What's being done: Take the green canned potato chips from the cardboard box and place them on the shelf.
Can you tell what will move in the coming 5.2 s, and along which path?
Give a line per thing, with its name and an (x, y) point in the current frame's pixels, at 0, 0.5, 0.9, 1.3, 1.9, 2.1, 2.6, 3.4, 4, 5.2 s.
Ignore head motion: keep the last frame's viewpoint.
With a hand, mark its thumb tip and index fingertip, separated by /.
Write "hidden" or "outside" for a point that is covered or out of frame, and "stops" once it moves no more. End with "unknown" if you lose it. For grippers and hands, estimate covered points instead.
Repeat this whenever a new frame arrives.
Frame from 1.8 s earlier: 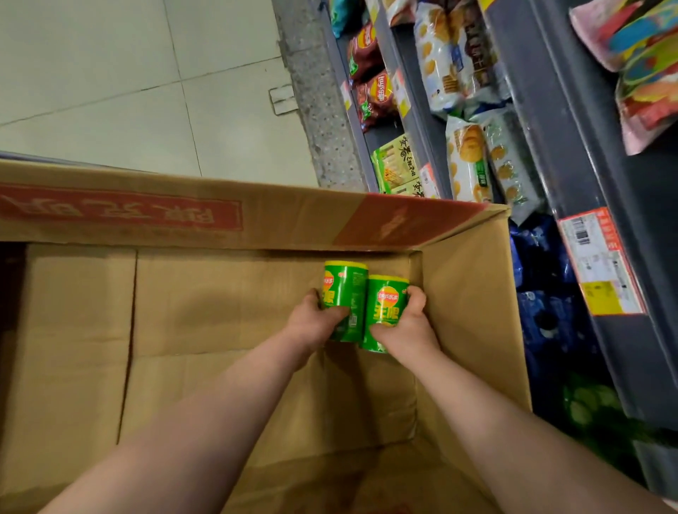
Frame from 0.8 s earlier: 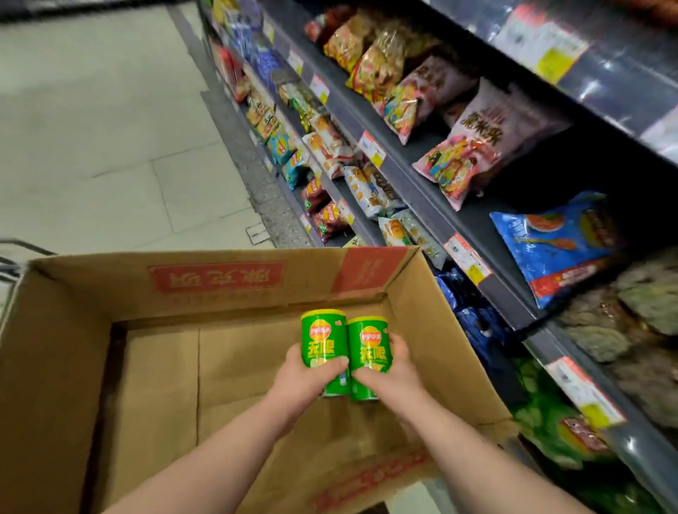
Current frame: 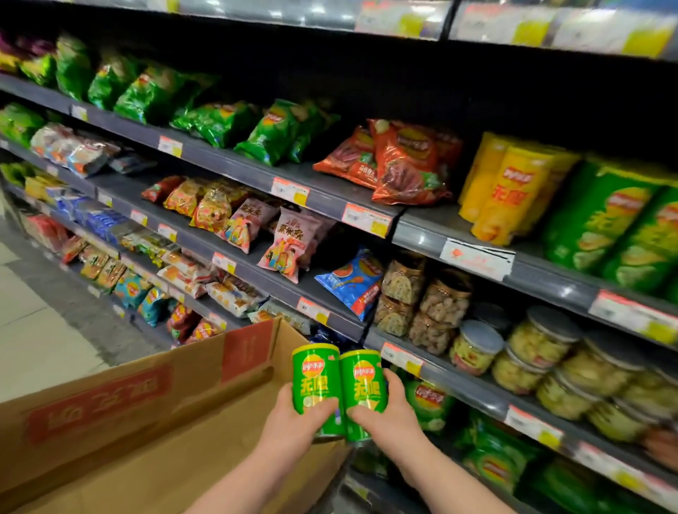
green potato chip can: (318, 389) (506, 458) outside hidden hidden outside outside outside outside outside
green potato chip can: (363, 394) (542, 472) outside hidden hidden outside outside outside outside outside
left hand: (338, 395)/(315, 390) (522, 466)/(481, 441) outside unknown
right hand: (346, 410)/(378, 365) (528, 487)/(560, 441) outside unknown

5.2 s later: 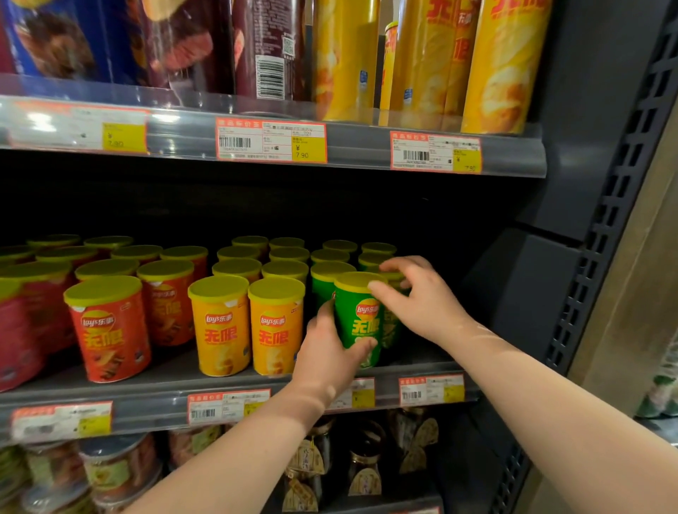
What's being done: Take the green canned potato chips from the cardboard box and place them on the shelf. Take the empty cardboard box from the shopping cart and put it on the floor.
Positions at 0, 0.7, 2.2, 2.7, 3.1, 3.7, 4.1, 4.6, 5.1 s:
green potato chip can: (359, 319) (359, 319) (372, 322) (375, 325) (376, 327) hidden hidden hidden hidden
green potato chip can: (392, 311) (390, 305) (403, 305) (406, 306) (406, 306) hidden hidden hidden hidden
left hand: (373, 337)/(339, 296) (385, 333)/(318, 279) (386, 342)/(352, 303) (376, 348)/(340, 309) (324, 437)/(311, 384) outside unknown
right hand: (371, 284)/(378, 259) (383, 327)/(399, 286) (399, 333)/(403, 316) (395, 345)/(395, 333) (347, 418)/(335, 392) outside unknown

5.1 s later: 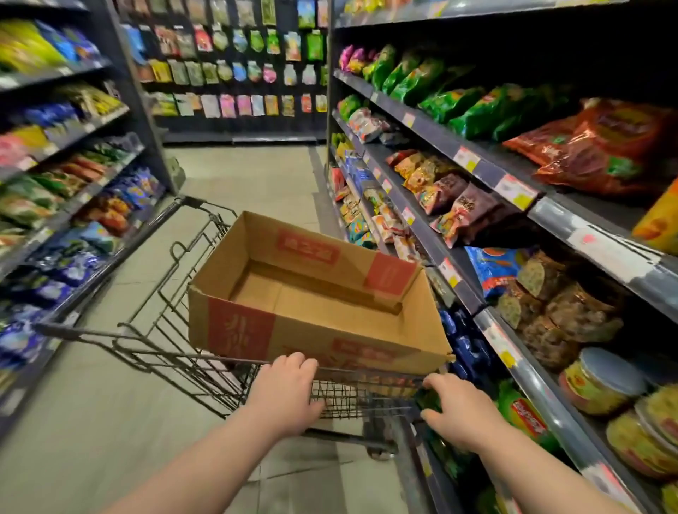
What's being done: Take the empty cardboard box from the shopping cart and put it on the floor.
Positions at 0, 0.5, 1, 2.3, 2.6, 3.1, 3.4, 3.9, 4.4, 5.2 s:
open cardboard box with red print: (316, 302) (316, 302) (316, 302) (320, 299) (319, 283) (313, 259) (325, 283) (375, 371) outside hidden
left hand: (327, 394)/(317, 358) (296, 302)/(286, 274) (264, 260)/(251, 231) (242, 254)/(219, 232) (240, 234)/(218, 217) (237, 195)/(218, 174) (259, 201)/(245, 176) (325, 239)/(320, 208) (398, 415)/(402, 349) unknown
right hand: (417, 404)/(418, 380) (393, 341)/(401, 325) (402, 318)/(412, 309) (419, 301)/(432, 299) (428, 286)/(446, 284) (458, 289)/(491, 290) (496, 354)/(550, 366) outside unknown

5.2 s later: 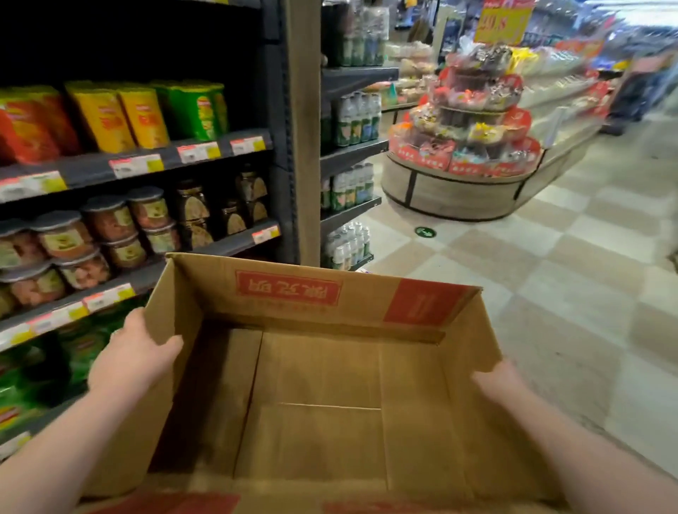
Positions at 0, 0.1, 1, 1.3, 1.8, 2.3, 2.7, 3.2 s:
open cardboard box with red print: (323, 397) (346, 386) (444, 309) (477, 294) (492, 290) (468, 317) (458, 343) (449, 357)
left hand: (180, 333)/(141, 311) (220, 315)/(185, 291) (382, 243)/(369, 226) (417, 239)/(402, 225) (438, 242)/(427, 232) (425, 276)/(417, 271) (418, 303)/(408, 297) (411, 317)/(405, 313)
right hand: (472, 376)/(506, 365) (494, 376)/(528, 369) (580, 359)/(625, 368) (596, 343)/(639, 353) (589, 333)/(614, 348) (546, 363)/(563, 377) (524, 385)/(540, 398) (507, 398)/(516, 409)

